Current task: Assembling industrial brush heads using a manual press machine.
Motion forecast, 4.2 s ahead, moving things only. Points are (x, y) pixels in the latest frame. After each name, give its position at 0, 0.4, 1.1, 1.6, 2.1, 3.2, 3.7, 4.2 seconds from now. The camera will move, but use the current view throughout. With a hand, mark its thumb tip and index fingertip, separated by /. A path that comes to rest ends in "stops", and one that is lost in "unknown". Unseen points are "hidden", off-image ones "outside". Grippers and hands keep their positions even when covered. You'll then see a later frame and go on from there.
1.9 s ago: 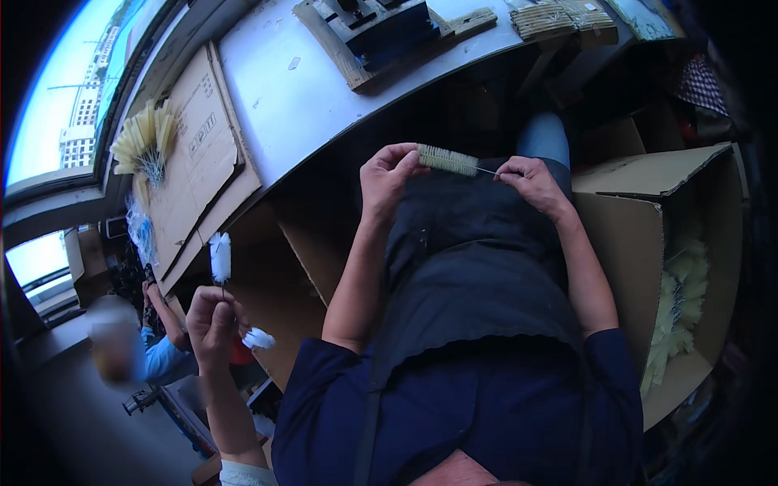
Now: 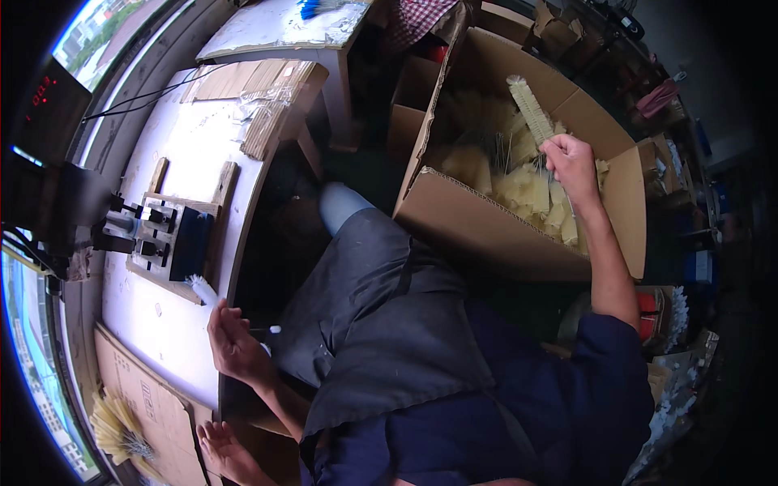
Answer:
set of small white brushes on a ring: (229, 316) (231, 280) (217, 306) (228, 308) (242, 315) (200, 263) (199, 261) (194, 252)
left hand: (224, 321)/(220, 309) (216, 259)/(226, 250) (195, 260)/(202, 249) (209, 261)/(210, 254) (181, 296)/(180, 286) (197, 313)/(189, 319) (199, 313)/(189, 320) unknown
right hand: (541, 146)/(539, 155) (424, 183)/(418, 172) (215, 281)/(206, 251) (220, 274)/(217, 272) (231, 203)/(232, 219) (186, 211)/(191, 221) stops

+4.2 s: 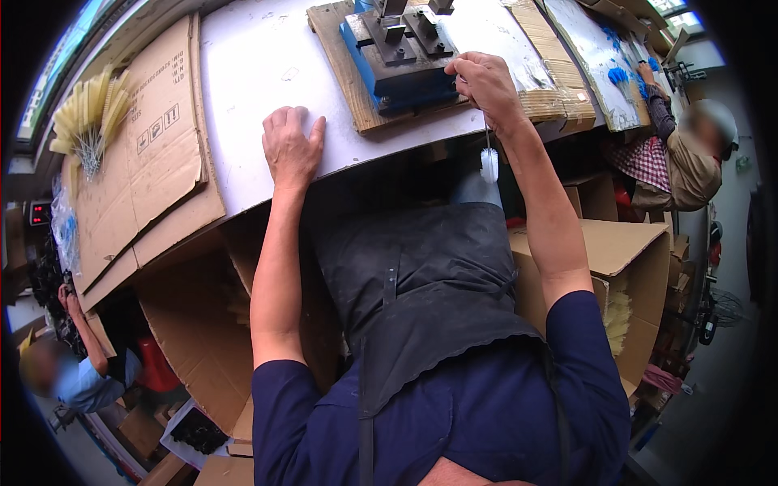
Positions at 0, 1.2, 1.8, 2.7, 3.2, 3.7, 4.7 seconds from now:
set of small white brushes on a ring: (484, 119) (486, 119) (487, 122) (489, 132) (494, 131) (492, 123) (444, 50)

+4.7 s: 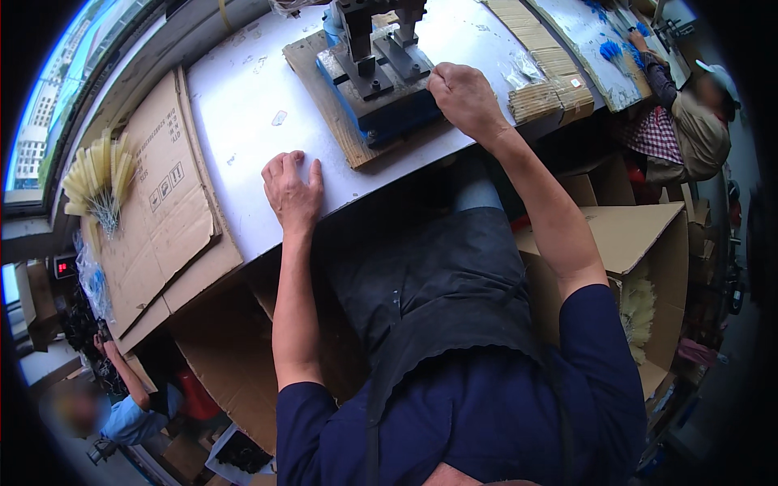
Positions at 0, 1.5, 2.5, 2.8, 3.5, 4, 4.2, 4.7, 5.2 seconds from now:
set of small white brushes on a ring: (423, 68) (434, 222) (427, 232) (424, 226) (412, 245) (375, 274) (352, 267) (351, 237) (369, 235)
left hand: (316, 165)/(300, 157) (359, 211)/(369, 190) (407, 193)/(404, 201) (412, 182)/(405, 200) (320, 214)/(346, 194) (310, 236)/(330, 217) (281, 239)/(303, 234) (288, 200)/(310, 202) (326, 192)/(336, 197)
right hand: (434, 74)/(439, 84) (427, 226)/(414, 201) (426, 232)/(426, 253) (428, 222)/(433, 248) (427, 214)/(411, 194) (584, 63)/(583, 64) (601, 95)/(600, 97) (633, 85)/(644, 89) (634, 92)/(639, 95)

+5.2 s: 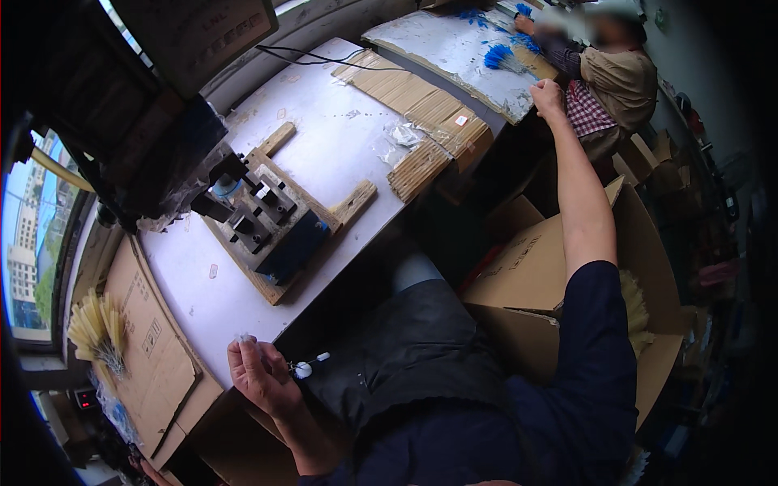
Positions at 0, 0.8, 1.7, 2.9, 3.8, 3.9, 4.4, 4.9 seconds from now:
set of small white brushes on a ring: (284, 366) (289, 390) (263, 421) (284, 404) (280, 406) (283, 405) (270, 400) (253, 434)
left hand: (242, 344)/(251, 345) (241, 359)/(250, 349) (227, 399)/(234, 396) (246, 382)/(254, 375) (240, 380)/(249, 376) (242, 377)/(251, 373) (225, 385)/(231, 376) (210, 433)/(206, 424)
right hand: (527, 86)/(534, 85) (529, 87)/(531, 87) (480, 91)/(485, 93) (305, 202)/(281, 179) (470, 115)/(468, 111) (489, 115)/(486, 112) (504, 141)/(503, 139) (497, 147)/(495, 143)

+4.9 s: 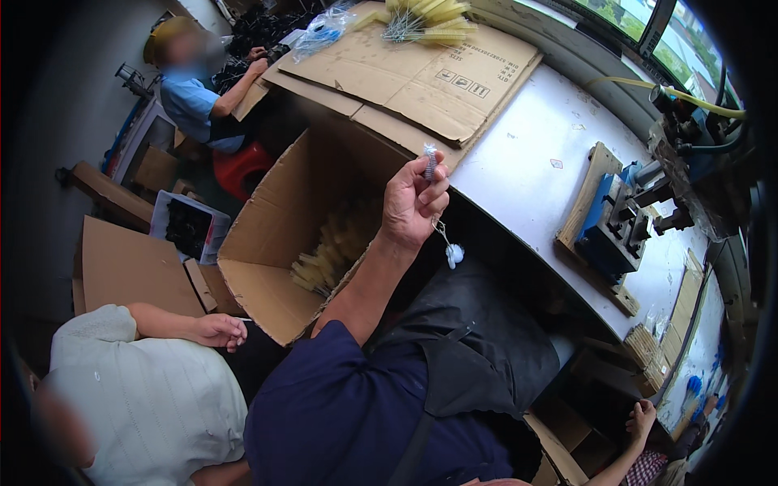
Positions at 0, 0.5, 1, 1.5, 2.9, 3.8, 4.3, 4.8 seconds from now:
set of small white brushes on a ring: (438, 219) (427, 224) (474, 233) (482, 243) (521, 279) (572, 300) (535, 294) (526, 292)
red-handled needle-nose pliers: hidden hidden hidden hidden hidden (622, 308) (584, 271) (570, 269)
left hand: (426, 161)/(440, 157) (435, 174)/(453, 178) (489, 176)/(505, 179) (500, 184)/(513, 189) (551, 234)/(553, 237) (604, 265)/(607, 263) (561, 267)/(568, 260) (548, 268)/(552, 265)
right hand: (639, 405)/(640, 402) (661, 397)/(676, 400) (668, 425)/(680, 437) (660, 439)/(668, 444) (681, 424)/(678, 430) (620, 329)/(635, 298) (594, 290)/(608, 253) (582, 286)/(594, 261)

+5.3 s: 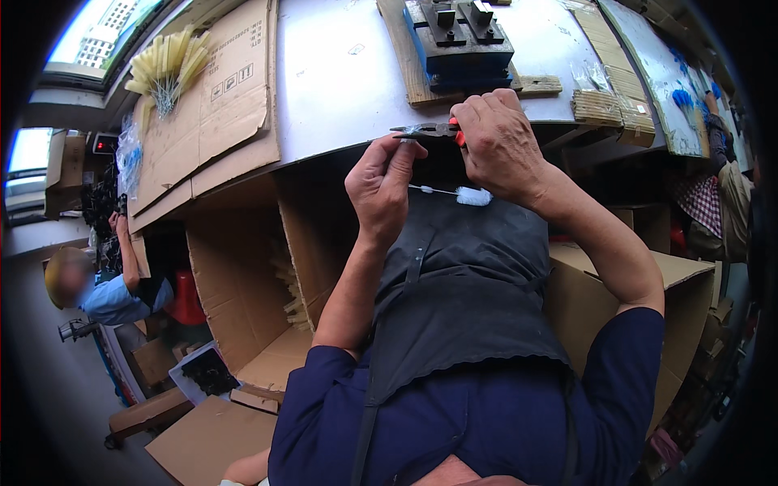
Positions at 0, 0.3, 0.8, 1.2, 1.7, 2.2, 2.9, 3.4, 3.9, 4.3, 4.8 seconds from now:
set of small white brushes on a ring: (416, 182) (419, 178) (423, 179) (428, 180) (434, 167) (394, 174) (271, 264) (240, 313) (232, 345) hidden hidden
red-handled needle-nose pliers: (442, 130) (451, 128) (451, 129) (457, 129) (465, 111) (457, 96) (486, 169) (477, 170) (474, 175) (513, 167) (638, 103)
left hand: (411, 147)/(415, 140) (417, 143)/(422, 141) (418, 143)/(423, 142) (424, 141)/(429, 140) (433, 117)/(440, 116) (389, 109)/(397, 105) (210, 237)/(217, 216) (167, 306)/(179, 297) (152, 369)/(140, 388) (286, 182)/(275, 170) (352, 111)/(349, 104)
right hand: (472, 135)/(463, 116) (479, 140)/(468, 115) (474, 134)/(471, 126) (480, 132)/(477, 124) (483, 114)/(481, 106) (476, 103)/(472, 94) (476, 178)/(475, 178) (472, 181)/(470, 179) (466, 186)/(470, 183) (503, 177)/(509, 172) (626, 95)/(632, 104)

